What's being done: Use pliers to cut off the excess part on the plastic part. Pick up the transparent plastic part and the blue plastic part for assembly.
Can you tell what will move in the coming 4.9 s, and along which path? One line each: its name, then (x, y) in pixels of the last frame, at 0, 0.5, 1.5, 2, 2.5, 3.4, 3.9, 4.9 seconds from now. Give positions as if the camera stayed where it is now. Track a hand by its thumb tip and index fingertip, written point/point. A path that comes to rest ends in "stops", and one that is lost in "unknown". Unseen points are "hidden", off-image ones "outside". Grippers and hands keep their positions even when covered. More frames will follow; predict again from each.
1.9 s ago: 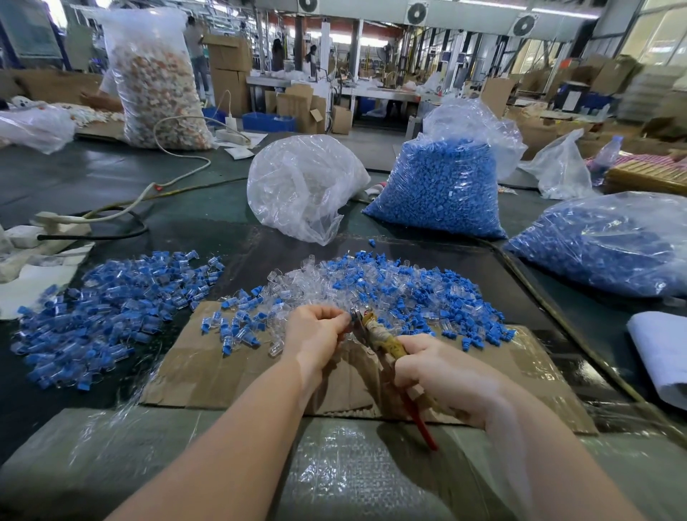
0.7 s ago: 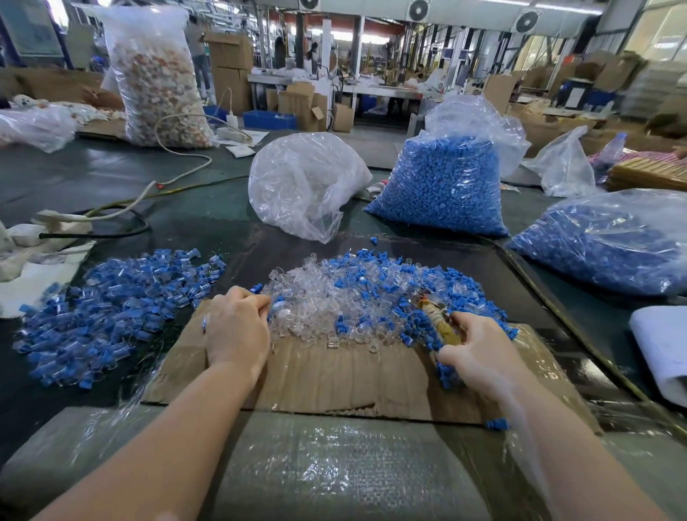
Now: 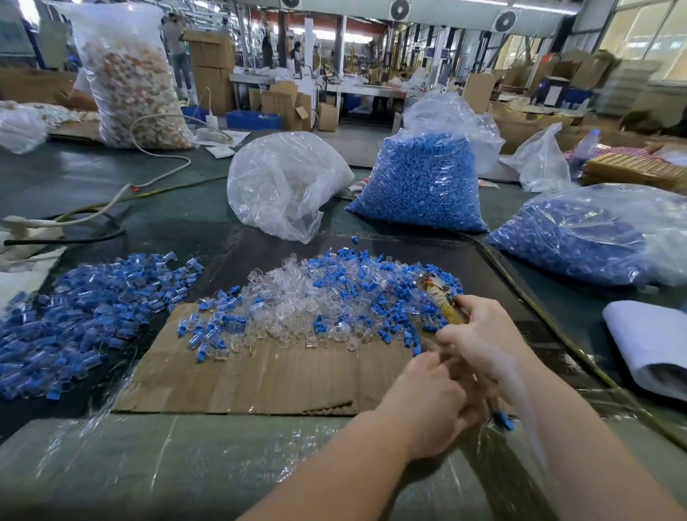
pliers with red and yellow handles: (449, 307) (456, 312) (436, 320) (440, 332) stops
left hand: (480, 401)/(474, 376) (453, 374)/(457, 365) (367, 338)/(364, 331) (373, 342)/(376, 323) (357, 323)/(359, 314) (345, 332)/(349, 332) (349, 335)/(355, 334) (355, 336)/(354, 336)
right hand: (439, 332)/(446, 315) (446, 336)/(455, 303) (414, 329)/(435, 303) (380, 375)/(394, 371) (381, 335)/(374, 319) (363, 336)/(368, 344) (355, 342)/(363, 348) (358, 346)/(358, 325)

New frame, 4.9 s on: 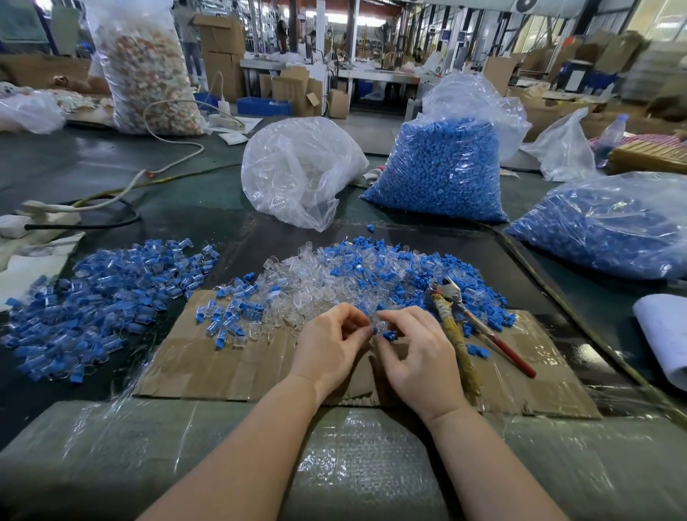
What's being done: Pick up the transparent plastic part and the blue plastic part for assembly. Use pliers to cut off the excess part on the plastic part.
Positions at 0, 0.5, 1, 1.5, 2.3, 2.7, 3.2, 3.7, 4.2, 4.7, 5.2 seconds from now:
pliers with red and yellow handles: (463, 323) (454, 316) (411, 308) (395, 327) (395, 325) (393, 319) (432, 312) (435, 316) (445, 318) stops
small blue plastic part: (374, 331) (366, 317) (360, 304) (353, 291) (356, 295) (347, 288) hidden hidden hidden hidden hidden
left hand: (374, 326)/(373, 326) (373, 325)/(372, 325) (359, 293)/(361, 293) (347, 293)/(348, 295) (349, 296)/(350, 295) (339, 284)/(341, 286) (244, 278)/(247, 272) (366, 321)/(369, 311) (380, 326)/(376, 316) (376, 322)/(372, 317) (372, 331)/(373, 321)
right hand: (377, 337)/(377, 315) (443, 330)/(476, 321) (403, 315)/(408, 333) (401, 355)/(387, 344) (399, 345)/(389, 345) (378, 343)/(371, 329) (416, 321)/(435, 306) (414, 316)/(440, 288) (390, 329)/(390, 326) (395, 323)/(398, 327) (384, 334)/(389, 339)

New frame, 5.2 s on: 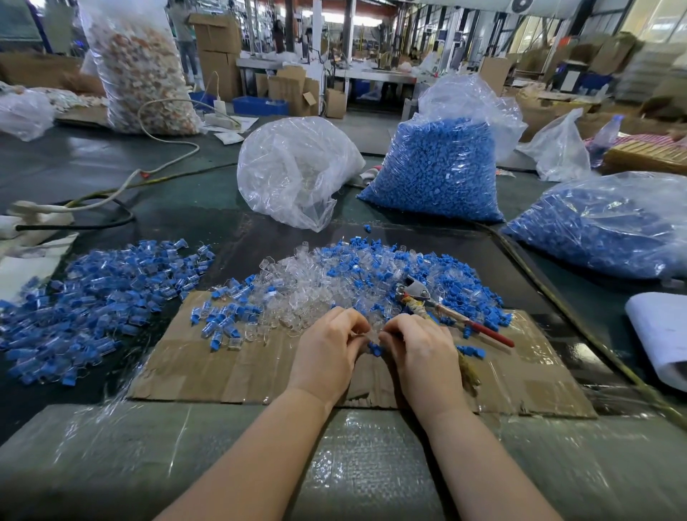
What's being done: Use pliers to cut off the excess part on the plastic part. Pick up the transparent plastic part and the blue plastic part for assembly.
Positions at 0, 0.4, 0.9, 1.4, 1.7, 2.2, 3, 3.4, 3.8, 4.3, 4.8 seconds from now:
pliers with red and yellow handles: (441, 317) (441, 317) (441, 317) (441, 317) (441, 317) (441, 317) (432, 314) (425, 300) (397, 317) (395, 323) (394, 326)
small blue plastic part: hidden (380, 330) (375, 328) (375, 335) (373, 335) (374, 335) hidden hidden (351, 285) (351, 289) (352, 291)
left hand: (369, 331)/(370, 321) (369, 329)/(370, 321) (361, 325)/(366, 324) (367, 333)/(375, 332) (365, 327)/(373, 325) (369, 331)/(374, 328) (365, 320)/(367, 318) (358, 299)/(357, 297) (344, 288)/(345, 287) (343, 290)/(343, 289) (342, 295)/(344, 292)
right hand: (381, 334)/(386, 339) (389, 338)/(380, 329) (380, 333)/(384, 339) (373, 342)/(384, 351) (366, 342)/(374, 333) (370, 340)/(370, 330) (426, 329)/(450, 316) (416, 305)/(435, 315) (398, 340)/(393, 340) (398, 351)/(392, 341) (397, 350)/(382, 339)

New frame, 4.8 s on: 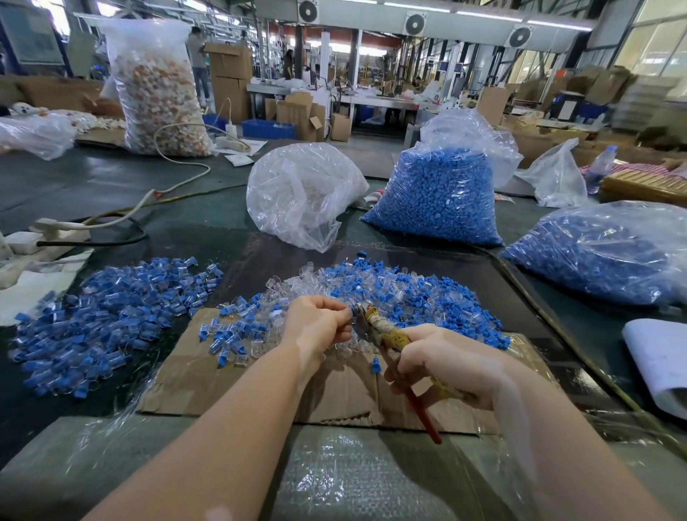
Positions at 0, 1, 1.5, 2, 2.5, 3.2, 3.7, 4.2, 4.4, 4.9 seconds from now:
pliers with red and yellow handles: (395, 346) (432, 337) (441, 335) (452, 351) (452, 351) (452, 351) (452, 351) (452, 351) (452, 351) (441, 343)
left hand: (345, 314)/(347, 312) (263, 303)/(262, 293) (359, 346)/(356, 337) (365, 337)/(363, 334) (360, 339)/(363, 338) (363, 341)/(368, 339) (366, 346)/(372, 343) (369, 348)/(374, 345) (368, 348)/(374, 344) (366, 343)/(372, 342)
right hand: (398, 370)/(384, 359) (421, 347)/(437, 321) (387, 343)/(400, 324) (380, 344)/(381, 346) (376, 348)/(379, 355) (368, 350)/(376, 355) (364, 356)/(365, 346) (362, 355)/(370, 351) (363, 358)/(370, 352) (443, 354)/(471, 322)

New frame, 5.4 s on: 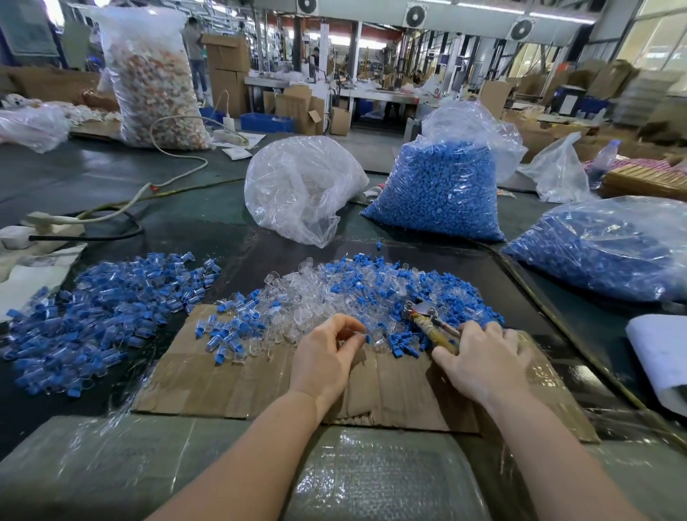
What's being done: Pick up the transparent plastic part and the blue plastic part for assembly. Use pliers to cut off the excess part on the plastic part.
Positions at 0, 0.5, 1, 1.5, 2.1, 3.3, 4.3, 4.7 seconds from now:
pliers with red and yellow handles: (442, 334) (401, 334) (396, 339) (396, 336) (394, 333) (449, 342) stops
small blue plastic part: (366, 338) (355, 299) (352, 307) (354, 303) (349, 303) hidden hidden hidden
left hand: (363, 334)/(370, 332) (349, 294)/(352, 290) (346, 301)/(347, 300) (346, 301)/(348, 300) (340, 301)/(345, 298) (362, 345)/(365, 329) (359, 346)/(366, 338) (363, 353)/(368, 328)
right hand: (435, 341)/(461, 336) (399, 340)/(400, 351) (405, 368)/(388, 361) (402, 362)/(391, 353) (389, 359)/(379, 347) (383, 339)/(396, 342) (388, 349)/(392, 355) (390, 347)/(393, 355)

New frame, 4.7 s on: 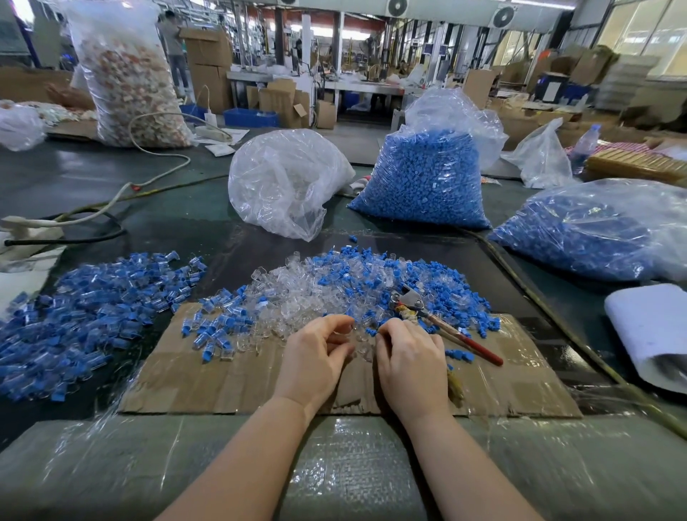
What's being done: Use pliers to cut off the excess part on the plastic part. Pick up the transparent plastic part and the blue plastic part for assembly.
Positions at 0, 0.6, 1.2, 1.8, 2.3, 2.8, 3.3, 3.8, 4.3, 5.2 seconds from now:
pliers with red and yellow handles: (435, 328) (435, 328) (435, 328) (435, 328) (435, 328) (421, 322) (418, 316) (385, 330) stops
small blue plastic part: hidden (360, 335) (359, 338) (358, 338) (359, 339) (358, 338) (349, 320) (341, 302) stops
left hand: (352, 343)/(356, 319) (350, 333)/(353, 329) (353, 336)/(358, 332) (352, 333)/(358, 332) (356, 338)/(361, 333) (355, 335)/(357, 332) (350, 324)/(351, 320) (335, 305)/(336, 301) stops
right hand: (378, 336)/(381, 344) (365, 342)/(371, 350) (364, 342)/(371, 352) (356, 342)/(362, 337) (354, 338)/(357, 339) (415, 328)/(441, 313) (414, 319)/(439, 320) (387, 344)/(391, 351) (393, 360)/(375, 350) (391, 354)/(379, 344)

